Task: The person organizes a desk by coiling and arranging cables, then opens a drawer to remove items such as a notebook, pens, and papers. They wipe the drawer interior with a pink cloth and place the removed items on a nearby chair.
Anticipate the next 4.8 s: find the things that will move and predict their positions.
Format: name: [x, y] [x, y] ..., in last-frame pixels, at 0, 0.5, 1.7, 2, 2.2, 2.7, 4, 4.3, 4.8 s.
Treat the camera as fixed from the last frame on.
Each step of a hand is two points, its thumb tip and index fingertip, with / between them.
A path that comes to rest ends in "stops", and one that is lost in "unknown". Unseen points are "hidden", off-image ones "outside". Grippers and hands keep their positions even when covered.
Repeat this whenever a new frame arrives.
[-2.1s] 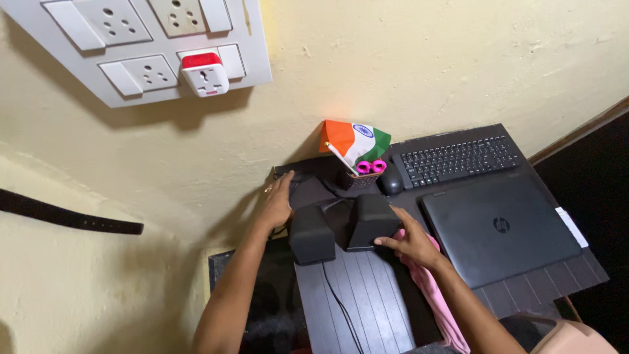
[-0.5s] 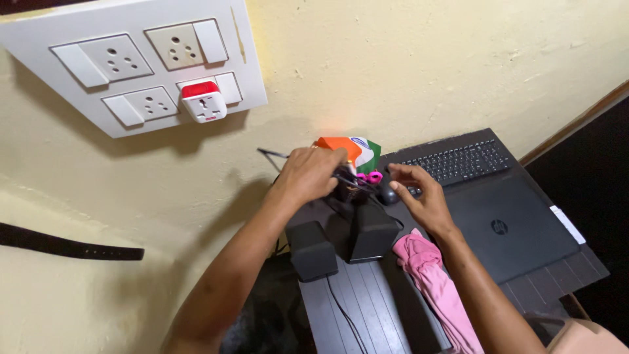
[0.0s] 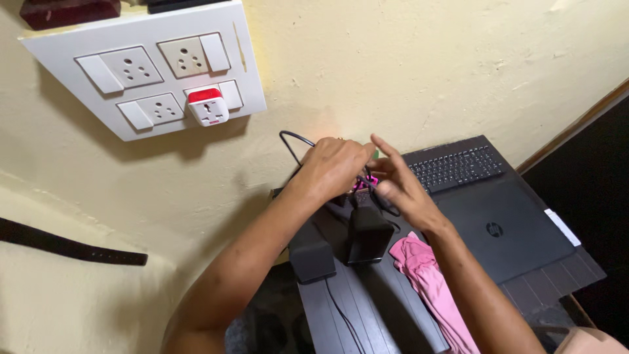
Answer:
thick black cable: [362, 179] [383, 137] [442, 120] [446, 120] [439, 122] [442, 135] [443, 178] [452, 168] [462, 163]
left hand: [354, 166]/[364, 153] [356, 153]/[357, 144] [403, 146]/[398, 164] [403, 131]/[405, 148] [412, 123]/[415, 141] [428, 109]/[440, 125] [417, 178]/[420, 176] [438, 201]/[441, 166] [436, 185]/[437, 177]
right hand: [379, 186]/[377, 141] [414, 150]/[407, 154] [478, 125]/[466, 127] [481, 136]/[472, 141] [438, 159]/[433, 157] [401, 183]/[406, 166] [452, 171]/[439, 170] [454, 167]/[448, 162] [497, 163]/[516, 169]

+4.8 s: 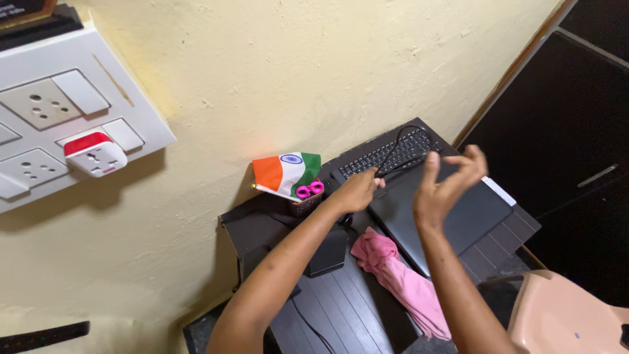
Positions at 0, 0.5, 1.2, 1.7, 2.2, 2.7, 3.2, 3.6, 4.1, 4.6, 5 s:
black desktop speaker: [287, 292] [287, 292] [287, 292] [287, 292] [287, 292] [272, 283] [261, 263] [250, 249] stops
black desktop speaker: [329, 252] [329, 252] [329, 252] [329, 252] [329, 252] [329, 252] [329, 252] [329, 252] [322, 231] [326, 226] [319, 223]
thick black cable: [398, 152] [376, 181] [364, 190] [356, 196] [342, 198] [298, 206] [270, 219] [262, 208] [268, 208] [273, 200] [268, 190]
left hand: [378, 179]/[379, 170] [370, 186]/[377, 178] [357, 179]/[360, 183] [352, 184]/[351, 181] [279, 267]/[260, 222] [285, 288]/[253, 254] [273, 268]/[243, 235] [260, 259]/[227, 222] [332, 258]/[291, 221] [317, 244]/[295, 216] [308, 233]/[287, 203]
right hand: [427, 152]/[445, 155] [378, 187]/[378, 167] [361, 197]/[357, 183] [343, 209]/[341, 203] [340, 210]/[333, 205] [310, 215]/[302, 207] [284, 224]/[285, 224] [276, 214]/[273, 210] [283, 213]/[279, 206] [287, 208]/[281, 201] [274, 200]/[275, 192]

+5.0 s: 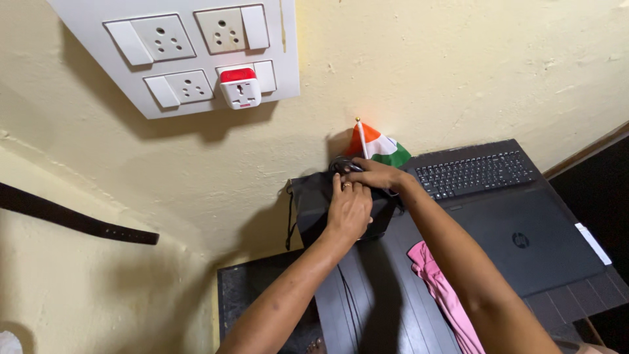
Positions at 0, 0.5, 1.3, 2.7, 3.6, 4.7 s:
black desktop speaker: [313, 216] [313, 216] [313, 216] [313, 216] [315, 206] [313, 178]
black desktop speaker: [381, 213] [369, 214] [371, 203] [354, 177] stops
thick black cable: [343, 166] [343, 169] [333, 172] [319, 173] [336, 146] [336, 146]
thin black cable: [351, 305] [351, 305] [351, 305] [351, 305] [351, 305] [346, 268]
left hand: [371, 219]/[360, 184] [355, 174]/[338, 144] [309, 174]/[318, 169] [304, 196]/[306, 163] [317, 228]/[295, 207] [305, 208]/[288, 183]
right hand: [347, 177]/[347, 171] [345, 187]/[348, 168] [353, 225]/[396, 179] [334, 199]/[380, 173] [329, 229]/[338, 213] [342, 258]/[355, 258]

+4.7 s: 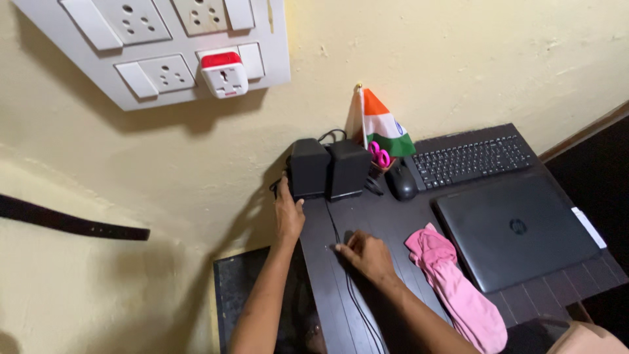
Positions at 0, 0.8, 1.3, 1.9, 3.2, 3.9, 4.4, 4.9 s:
thin black cable: [343, 258] outside outside hidden hidden hidden [495, 162] [374, 194]
left hand: [301, 198]/[283, 173] [392, 302]/[400, 307] [337, 215]/[334, 201] [392, 274]/[394, 247] [331, 177]/[313, 188] [344, 173]/[333, 130] [359, 214]/[363, 231] [295, 175]/[293, 195]
right hand: [338, 247]/[352, 247] [394, 236]/[382, 233] [370, 324]/[353, 308] [389, 199]/[380, 198] [391, 196]/[423, 168] [345, 165]/[338, 178] [442, 110]/[412, 114] [454, 138]/[458, 135]

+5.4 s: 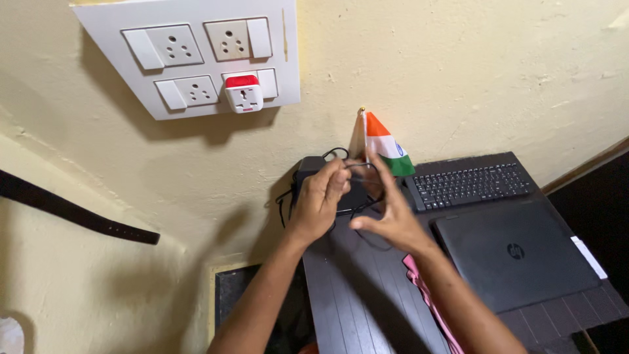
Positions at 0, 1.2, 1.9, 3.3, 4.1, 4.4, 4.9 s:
black desktop speaker: [309, 171] [309, 171] [309, 171] [310, 184] [313, 182] [315, 194] [323, 209]
thin black cable: [362, 182] [366, 151] [344, 157] [272, 195] [281, 186] [294, 172] [301, 166]
left hand: [343, 171]/[342, 180] [334, 189]/[345, 181] [319, 193]/[328, 199] [267, 219]/[276, 219] [274, 202]/[283, 203] [280, 186]/[281, 179] [287, 173]/[284, 167]
right hand: [352, 228]/[371, 151] [362, 179]/[351, 175] [349, 180]/[341, 173] [292, 182]/[319, 155] [313, 174]/[324, 149] [316, 194]/[327, 164] [323, 219]/[333, 194]

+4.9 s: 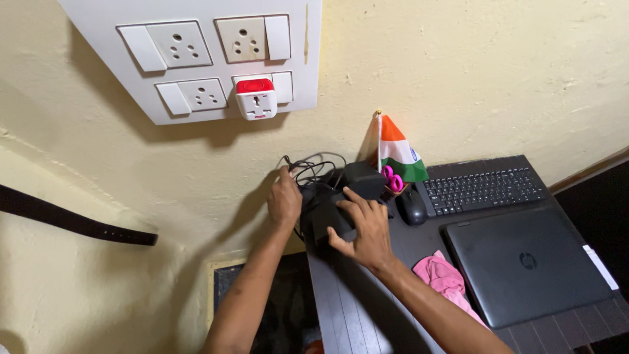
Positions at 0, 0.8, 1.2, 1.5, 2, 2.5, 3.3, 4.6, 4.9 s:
black desktop speaker: [330, 218] [331, 223] [324, 200] [321, 198] [324, 201] stops
thin black cable: [305, 168] [316, 168] [313, 172] [312, 168] [325, 157] [323, 154] [317, 142] [311, 154] [305, 150]
left hand: [290, 176]/[286, 169] [310, 178]/[311, 169] [306, 190]/[316, 169] [309, 180]/[311, 171] [319, 160]/[318, 154] [307, 156]/[308, 159] [298, 149]/[304, 154] [326, 165]/[310, 138] [318, 158]/[300, 135]
right hand: [331, 230]/[342, 204] [327, 241]/[335, 215] [313, 219]/[323, 194] [311, 206]/[322, 180] [326, 212]/[330, 184] [359, 189]/[367, 176] [360, 159]/[373, 133] [317, 146]/[314, 142] [312, 152]/[303, 142]

